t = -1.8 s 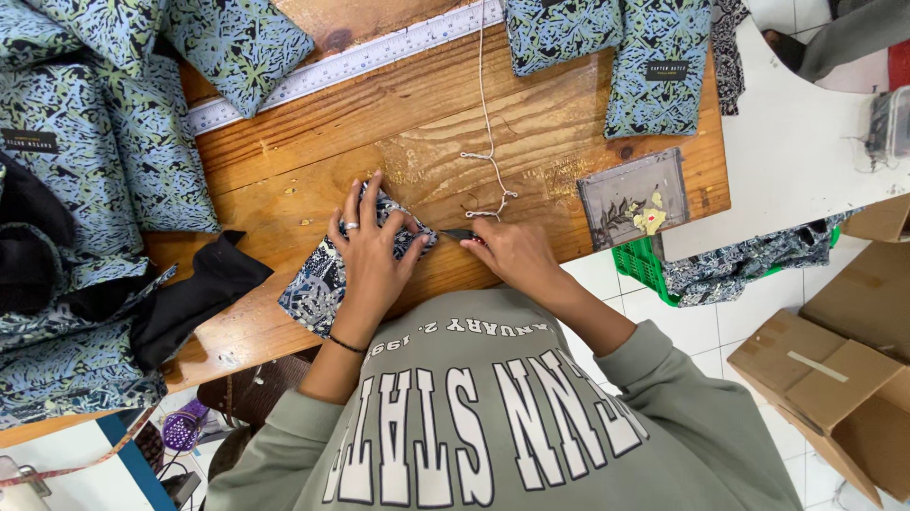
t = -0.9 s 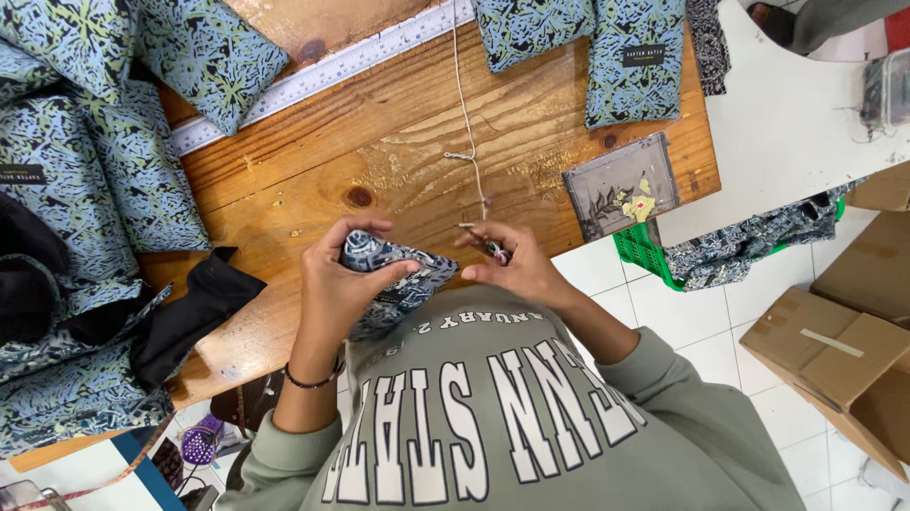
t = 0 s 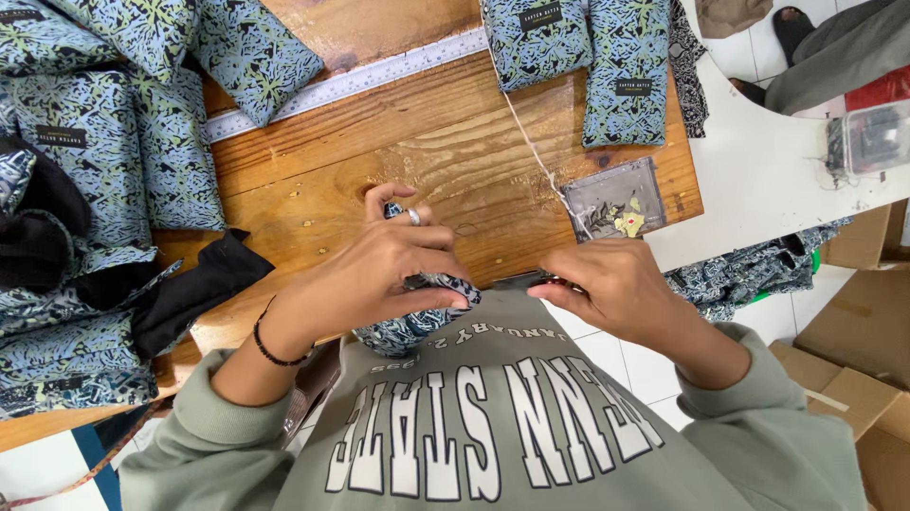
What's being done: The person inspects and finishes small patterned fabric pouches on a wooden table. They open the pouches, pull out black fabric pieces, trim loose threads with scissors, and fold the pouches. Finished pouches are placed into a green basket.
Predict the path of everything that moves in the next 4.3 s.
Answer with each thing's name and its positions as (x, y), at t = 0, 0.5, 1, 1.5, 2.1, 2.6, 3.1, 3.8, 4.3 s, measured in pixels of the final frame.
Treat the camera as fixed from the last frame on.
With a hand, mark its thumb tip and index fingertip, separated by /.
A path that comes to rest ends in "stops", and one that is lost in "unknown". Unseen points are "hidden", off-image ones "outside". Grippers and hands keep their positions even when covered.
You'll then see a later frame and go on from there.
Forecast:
navy and grey patterned pouch: (409, 305) (410, 309) (410, 310) (406, 308) (413, 309) (398, 284) (361, 278) (358, 285) (357, 290)
red and green thread snips: (537, 281) (519, 289) (522, 292) (520, 288) (518, 299) (511, 247) (479, 269) (456, 292) (461, 299)
left hand: (462, 309)/(459, 292) (465, 313)/(459, 290) (466, 313)/(460, 290) (465, 310)/(459, 288) (470, 312)/(462, 291) (447, 255)/(447, 233) (430, 275)/(424, 267) (420, 296)/(414, 293) (421, 307)/(418, 301)
right hand: (531, 298)/(560, 278) (514, 307)/(539, 286) (513, 310)/(542, 294) (512, 304)/(538, 289) (515, 312)/(538, 302) (502, 253)/(518, 251) (473, 276)/(490, 272) (455, 299)/(475, 299) (461, 306)/(483, 305)

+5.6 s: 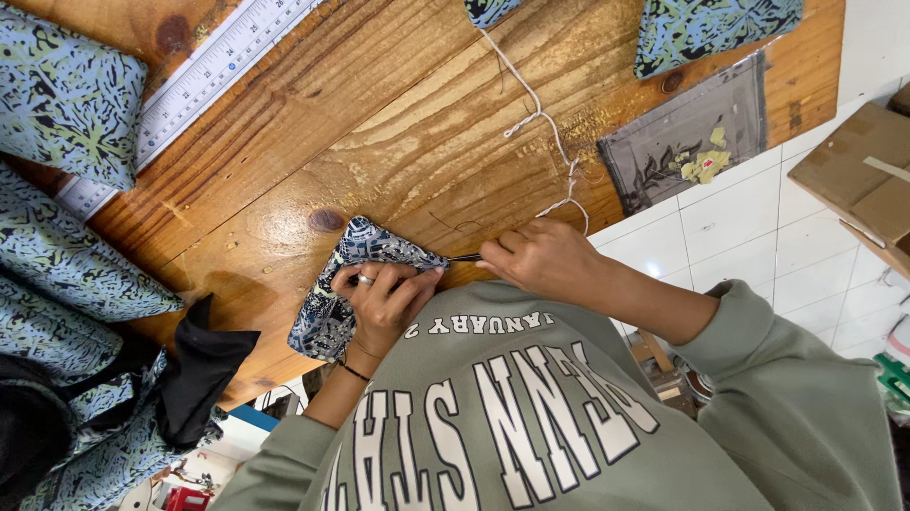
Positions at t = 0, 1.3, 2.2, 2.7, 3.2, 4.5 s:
navy and grey patterned pouch: (357, 284) (355, 279) (356, 283) (357, 284) (353, 276) (387, 320)
red and green thread snips: (476, 258) (476, 248) (475, 252) (475, 254) (492, 213) (488, 154)
left hand: (435, 278)/(436, 272) (433, 273)/(434, 271) (437, 279)/(436, 274) (437, 281)/(437, 274) (433, 268)/(434, 265) (390, 281)/(372, 259)
right hand: (481, 270)/(506, 257) (480, 255)/(502, 240) (482, 263)/(503, 247) (483, 264)/(505, 249) (492, 226)/(517, 210) (424, 280)/(417, 249)

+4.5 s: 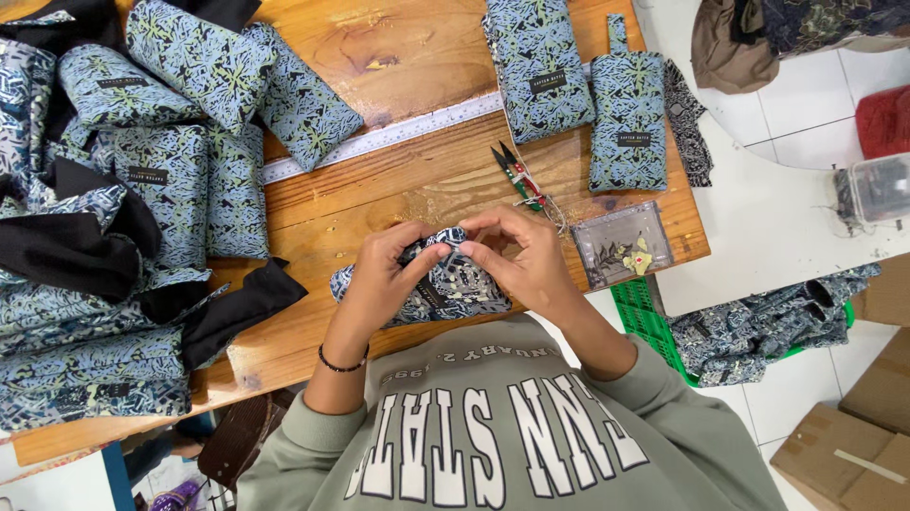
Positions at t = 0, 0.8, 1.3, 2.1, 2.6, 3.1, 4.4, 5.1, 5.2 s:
navy and grey patterned pouch: (431, 282) (407, 300) (406, 306) (405, 314) (405, 315) (405, 319) (426, 303) (425, 219) (417, 250)
red and green thread snips: (519, 176) (501, 200) (489, 253) (475, 269) (474, 268) (471, 274) (553, 167) stops
left hand: (446, 249)/(438, 240) (438, 252)/(430, 245) (438, 265)/(432, 265) (431, 288)/(427, 283) (431, 287)/(426, 282) (431, 293)/(422, 293) (435, 297)/(430, 275) (396, 261)/(374, 209) (394, 281)/(377, 220)
right hand: (466, 250)/(468, 232) (523, 211)/(517, 203) (483, 275)/(494, 266) (470, 297)/(491, 296) (468, 297)/(489, 297) (468, 303)/(490, 303) (472, 299)/(475, 253) (504, 211)/(513, 158) (494, 220)/(499, 160)

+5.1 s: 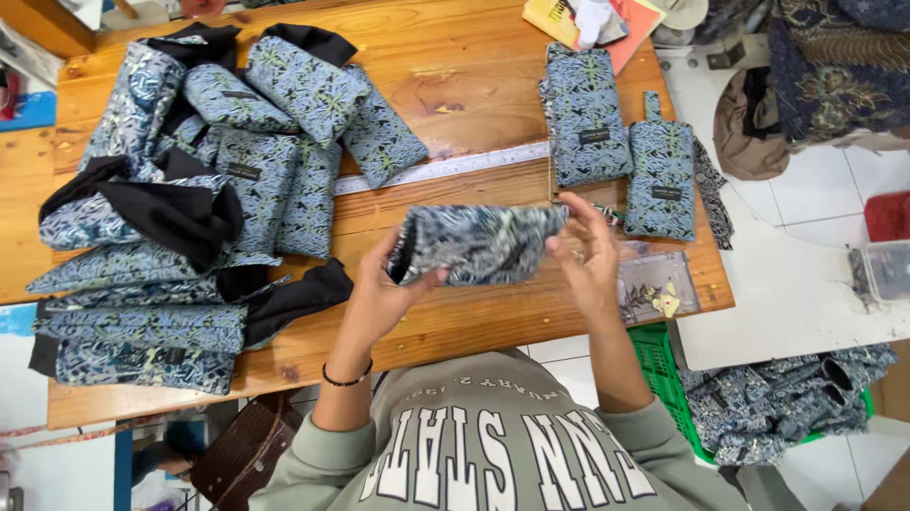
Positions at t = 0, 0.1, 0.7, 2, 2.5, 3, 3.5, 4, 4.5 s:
navy and grey patterned pouch: (476, 244) (467, 269) (439, 309) (444, 299) (434, 288) (438, 285) (441, 314) (418, 326) (407, 327)
left hand: (448, 277)/(435, 230) (444, 293)/(439, 238) (419, 292)/(420, 275) (435, 287)/(435, 265) (416, 257)/(432, 246) (405, 239)/(431, 233) (409, 266)/(412, 256) (376, 268)/(383, 242) (370, 295)/(384, 283)
right hand: (545, 246)/(557, 203) (536, 253)/(546, 203) (470, 296)/(471, 273) (481, 282)/(458, 267) (454, 266)/(439, 246) (451, 271)/(434, 248) (471, 256)/(470, 245) (437, 270)/(443, 257) (427, 285)/(434, 253)

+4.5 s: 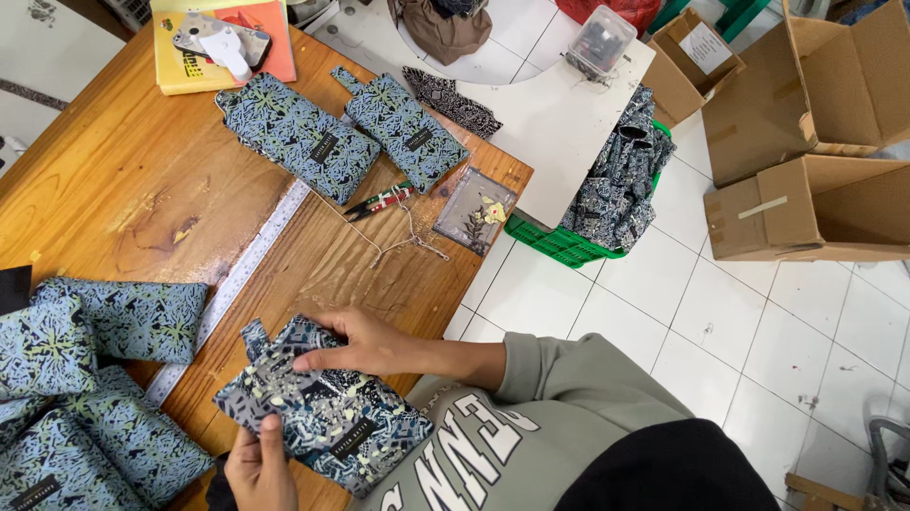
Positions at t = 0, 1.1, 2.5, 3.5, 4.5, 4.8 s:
navy and grey patterned pouch: (327, 406) (352, 369) (322, 376) (324, 389) (341, 441) (350, 426)
left hand: (270, 417)/(273, 394) (275, 355)/(289, 332) (231, 367)/(252, 328) (254, 375)/(267, 362) (233, 445)/(254, 401) (336, 418)/(309, 388)
right hand: (298, 366)/(281, 332) (318, 312)/(315, 294) (322, 351)/(297, 345) (315, 366)/(275, 367) (326, 420)/(289, 428) (331, 396)/(296, 402)

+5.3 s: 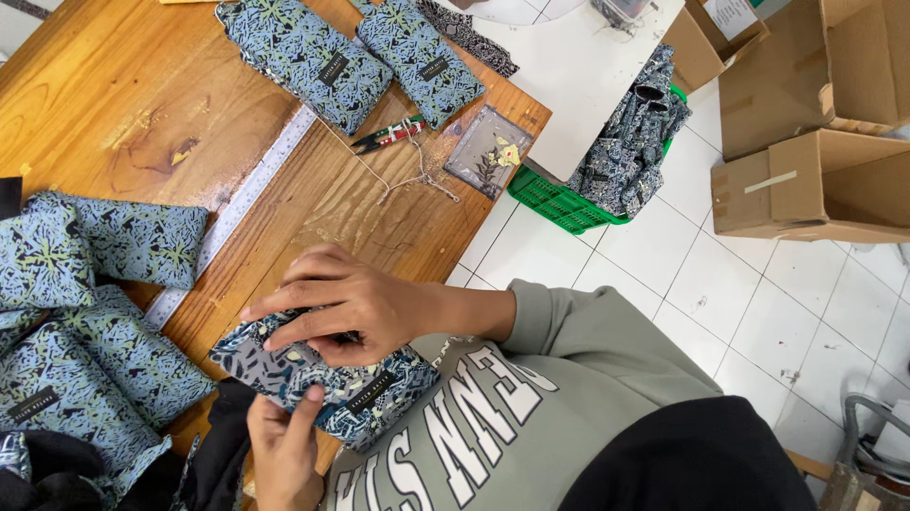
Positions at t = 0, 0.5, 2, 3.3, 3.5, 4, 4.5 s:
navy and grey patterned pouch: (330, 375) (308, 320) (306, 312) (382, 5) outside (401, 12) (401, 12)
blue-green pouch with black lining out: (43, 260) (43, 260) (43, 260) (43, 260) outside (203, 226) (248, 282)
left hand: (315, 388)/(303, 366) (315, 308)/(298, 288) (294, 301)/(293, 286) (155, 228)/(75, 235) (69, 210)/outside (143, 320)/(124, 297) (204, 368)/(200, 349)
right hand: (310, 343)/(276, 349) (309, 275)/(270, 229) (301, 282)/(272, 214) outside (431, 9)/outside (323, 193)/(294, 155) (409, 103)/(405, 92)

